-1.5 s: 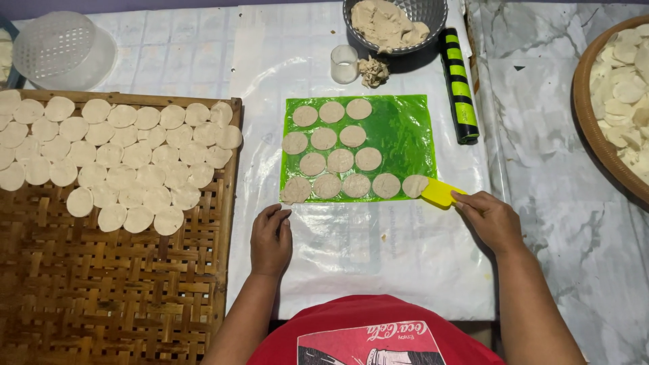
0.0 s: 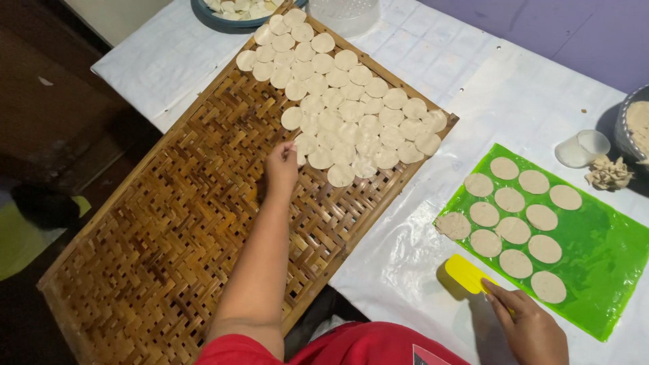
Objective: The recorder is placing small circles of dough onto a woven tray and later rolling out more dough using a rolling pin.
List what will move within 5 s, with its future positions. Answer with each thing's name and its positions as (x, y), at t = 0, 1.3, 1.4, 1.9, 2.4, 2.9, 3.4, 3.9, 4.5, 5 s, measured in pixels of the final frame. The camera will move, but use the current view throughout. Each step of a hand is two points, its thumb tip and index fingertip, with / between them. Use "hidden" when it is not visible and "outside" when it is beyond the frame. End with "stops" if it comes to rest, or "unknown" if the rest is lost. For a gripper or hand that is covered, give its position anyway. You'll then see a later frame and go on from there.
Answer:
yellow spatula: (471, 277) (495, 267) (533, 266) (563, 269) (564, 256) (592, 261) (569, 262) (557, 252) (492, 255) (481, 262)
small dough circle: (299, 154) (285, 134) stops
small dough circle: (545, 248) (545, 248) (545, 248) (545, 248) (545, 248) (545, 248) (545, 248) (543, 232) (455, 221) (272, 121)
left hand: (296, 148)/(295, 143) (292, 140)/(275, 124) (329, 153)/(319, 132) (421, 237)/(429, 219) (418, 233)/(423, 216) (444, 223)/(448, 208) (433, 231)/(438, 218) (448, 227)/(454, 222) (454, 218)/(452, 216) (273, 123)/(270, 119)
right hand: (490, 302)/(487, 284) (511, 292)/(511, 277) (547, 293)/(550, 279) (574, 290)/(571, 283) (571, 276)/(574, 267) (601, 284)/(605, 277) (582, 282)/(583, 274) (568, 276)/(573, 262) (515, 282)/(510, 264) (502, 288)/(498, 270)

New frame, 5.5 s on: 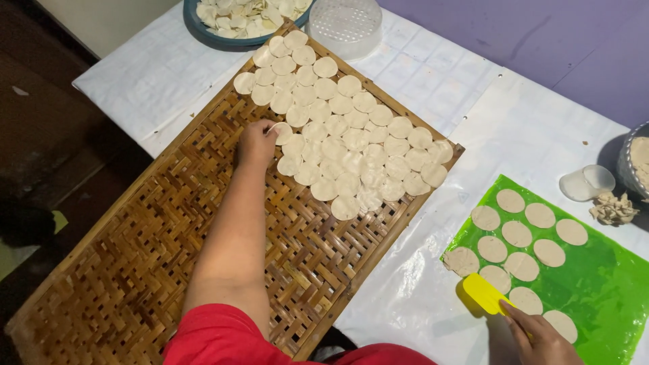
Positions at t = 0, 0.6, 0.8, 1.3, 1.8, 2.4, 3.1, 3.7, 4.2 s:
yellow spatula: (488, 296) (486, 297) (485, 297) (483, 296) (547, 289) (572, 271) (508, 270) (471, 276) (485, 286)
small dough circle: (281, 133) (277, 118) (281, 131) (281, 125) (288, 123) stops
small dough circle: (549, 252) (549, 252) (549, 252) (549, 252) (549, 252) (549, 252) (481, 248) (399, 221) (396, 209)
left hand: (279, 130)/(276, 128) (275, 122)/(273, 116) (280, 126)/(278, 122) (279, 122)/(276, 114) (319, 136)/(312, 122) (451, 260)/(456, 244) (445, 234)/(464, 253) (412, 224)/(411, 221) (390, 203)/(389, 200)
right hand: (506, 323)/(505, 304) (506, 326)/(503, 303) (507, 329)/(502, 304) (505, 327)/(501, 304) (560, 318)/(565, 305) (581, 294)/(581, 284) (526, 297)/(525, 275) (491, 303)/(488, 287) (504, 315)/(500, 297)

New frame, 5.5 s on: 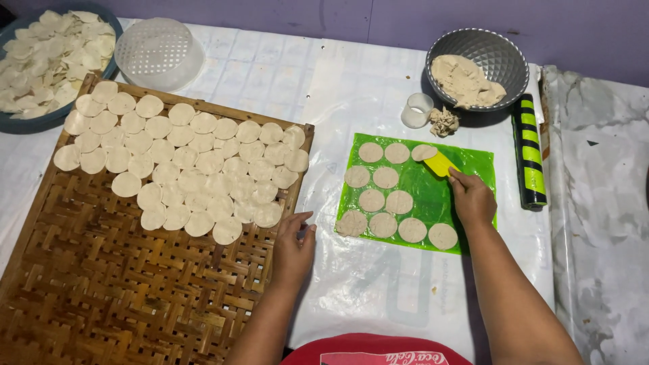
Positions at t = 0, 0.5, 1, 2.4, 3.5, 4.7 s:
yellow spatula: (440, 164) (368, 211) (354, 229) (475, 253) (443, 235) (379, 259)
small dough circle: (424, 153) (341, 206) (291, 210) (278, 201) stops
small dough circle: (442, 236) (442, 236) (442, 236) (442, 236) (425, 232) (147, 240)
left hand: (313, 227)/(312, 213) (313, 207)/(343, 212) (294, 212)/(294, 207) (352, 255)/(356, 247) (347, 235)/(352, 230) (138, 227)/(139, 225)
right hand: (451, 178)/(451, 170) (391, 222)/(382, 208) (374, 243)/(368, 232) (493, 272)/(490, 261) (467, 249)/(460, 237) (404, 270)/(394, 255)

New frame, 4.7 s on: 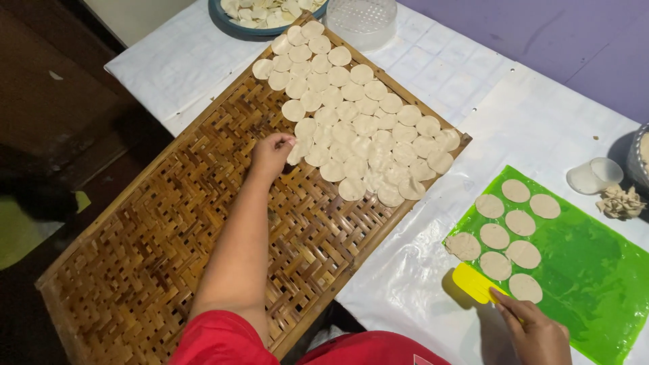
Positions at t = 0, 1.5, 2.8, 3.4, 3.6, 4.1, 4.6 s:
yellow spatula: (477, 284) (564, 274) (534, 248) (451, 234) (431, 232) (420, 233) (421, 228)
small dough circle: (295, 153) (284, 127) stops
small dough circle: (523, 253) (523, 253) (516, 234) (416, 226) (359, 198) (286, 127) (275, 115)
left hand: (292, 140)/(291, 138) (419, 220)/(428, 211) (436, 225)/(444, 224) (412, 218)/(413, 217) (357, 197)/(357, 191) (284, 123)/(285, 120) (269, 112)/(271, 111)
right hand: (499, 309)/(496, 290) (576, 296)/(578, 288) (551, 272)/(553, 257) (474, 255)/(464, 241) (453, 250)/(447, 238) (441, 250)/(434, 237) (440, 246)/(435, 232)

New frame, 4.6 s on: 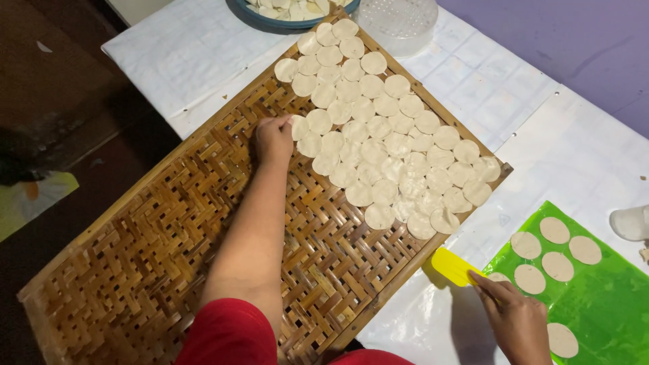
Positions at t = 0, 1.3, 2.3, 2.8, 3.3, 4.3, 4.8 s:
yellow spatula: (455, 269) (559, 280) (466, 260) (467, 257) (466, 258) (575, 277) (574, 260)
small dough circle: (557, 267) (557, 267) (439, 239) (286, 116) (294, 101) stops
left hand: (290, 122)/(292, 120) (481, 287)/(487, 257) (434, 224)/(435, 223) (286, 114)/(286, 109) (291, 94)/(292, 93) (439, 227)/(449, 212) (462, 268)/(475, 254)
right hand: (477, 294)/(472, 276) (571, 307)/(571, 297) (486, 291)/(483, 273) (485, 282)/(485, 266) (483, 285)/(483, 266) (586, 300)/(589, 293) (584, 283)/(583, 275)

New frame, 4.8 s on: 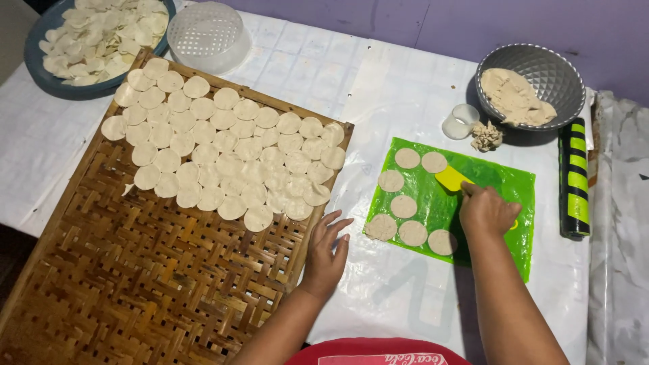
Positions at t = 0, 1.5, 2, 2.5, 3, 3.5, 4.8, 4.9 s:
yellow spatula: (452, 179) (326, 229) (336, 226) (339, 222) (338, 224) (423, 188) (347, 237) (341, 241)
small dough circle: (434, 162) (233, 205) (136, 162) (132, 152) (123, 153) stops
small dough circle: (407, 158) (407, 158) (407, 158) (407, 158) (407, 158) (407, 158) (332, 232) (325, 235)
left hand: (347, 237)/(352, 219) (233, 203)/(235, 198) (132, 159)/(132, 155) (116, 147)/(118, 144) (121, 143)/(102, 137) (315, 209)/(312, 192) (320, 225)/(327, 222) (318, 230)/(318, 226)
right hand: (467, 195)/(465, 188) (348, 242)/(342, 231) (360, 237)/(350, 223) (359, 231)/(353, 218) (360, 237)/(352, 222) (435, 202)/(436, 194) (370, 247)/(356, 234) (364, 257)/(349, 243)

